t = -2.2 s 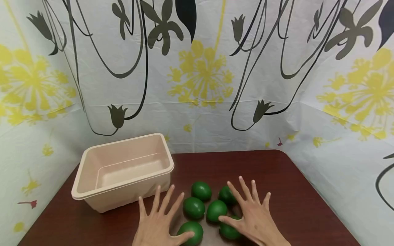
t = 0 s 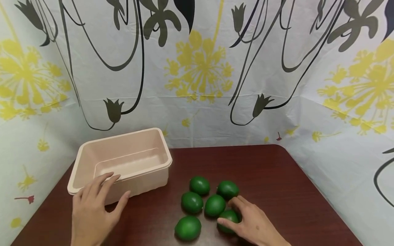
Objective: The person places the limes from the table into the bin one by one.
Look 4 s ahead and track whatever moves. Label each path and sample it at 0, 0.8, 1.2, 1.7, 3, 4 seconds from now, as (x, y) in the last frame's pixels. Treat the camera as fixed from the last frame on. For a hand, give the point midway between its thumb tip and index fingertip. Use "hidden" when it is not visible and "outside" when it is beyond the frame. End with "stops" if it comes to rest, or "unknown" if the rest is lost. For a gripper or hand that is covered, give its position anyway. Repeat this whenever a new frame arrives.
green lime: (228, 222) (228, 222) (228, 222) (228, 222) (228, 220) (227, 210)
left hand: (128, 185) (102, 185) (96, 183) (92, 180) (87, 173) (87, 174)

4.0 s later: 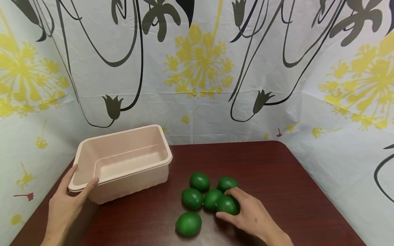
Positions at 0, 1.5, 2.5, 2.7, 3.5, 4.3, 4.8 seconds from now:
green lime: (227, 206) (217, 194) (204, 190) (202, 190) (193, 186) (187, 183) (184, 181)
right hand: (223, 205) (213, 193) (200, 188) (198, 188) (189, 185) (184, 182) (181, 180)

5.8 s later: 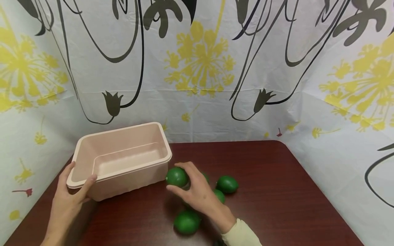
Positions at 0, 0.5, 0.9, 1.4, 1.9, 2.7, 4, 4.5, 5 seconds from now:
green lime: (177, 178) (174, 178) (173, 176) (171, 174) (170, 169) (168, 165) (161, 160) (157, 157) (156, 155)
right hand: (173, 177) (170, 177) (168, 175) (168, 171) (168, 167) (165, 163) (159, 159) (155, 156) (154, 153)

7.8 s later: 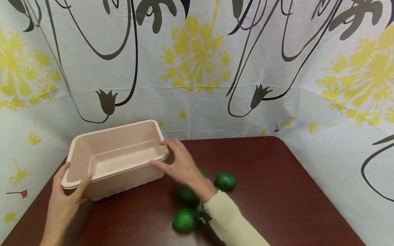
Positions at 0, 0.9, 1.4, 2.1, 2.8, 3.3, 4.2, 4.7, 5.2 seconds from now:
green lime: (225, 181) (225, 181) (225, 181) (225, 181) (225, 181) (225, 181) (226, 180) (225, 175) (221, 170)
right hand: (159, 153) (178, 158) (184, 162) (197, 167) (207, 173) (215, 174) (222, 176) (221, 171) (218, 167)

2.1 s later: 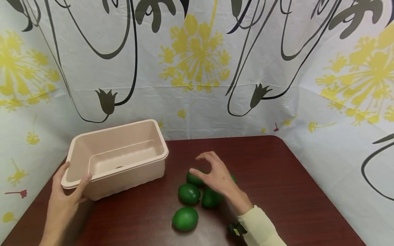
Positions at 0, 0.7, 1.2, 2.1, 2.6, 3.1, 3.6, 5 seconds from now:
green lime: (231, 179) (231, 179) (231, 179) (224, 178) (223, 174) (219, 169) (211, 168) (196, 163)
right hand: (196, 166) (207, 172) (215, 173) (221, 175) (220, 170) (217, 166) (210, 164) (196, 159)

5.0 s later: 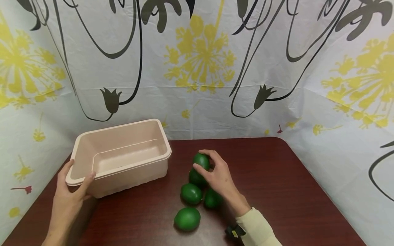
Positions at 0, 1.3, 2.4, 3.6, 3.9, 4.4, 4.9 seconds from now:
green lime: (201, 163) (186, 160) (174, 158) (164, 157) (164, 157) (162, 154) (159, 150)
right hand: (199, 159) (184, 156) (171, 155) (162, 154) (161, 153) (159, 151) (158, 147)

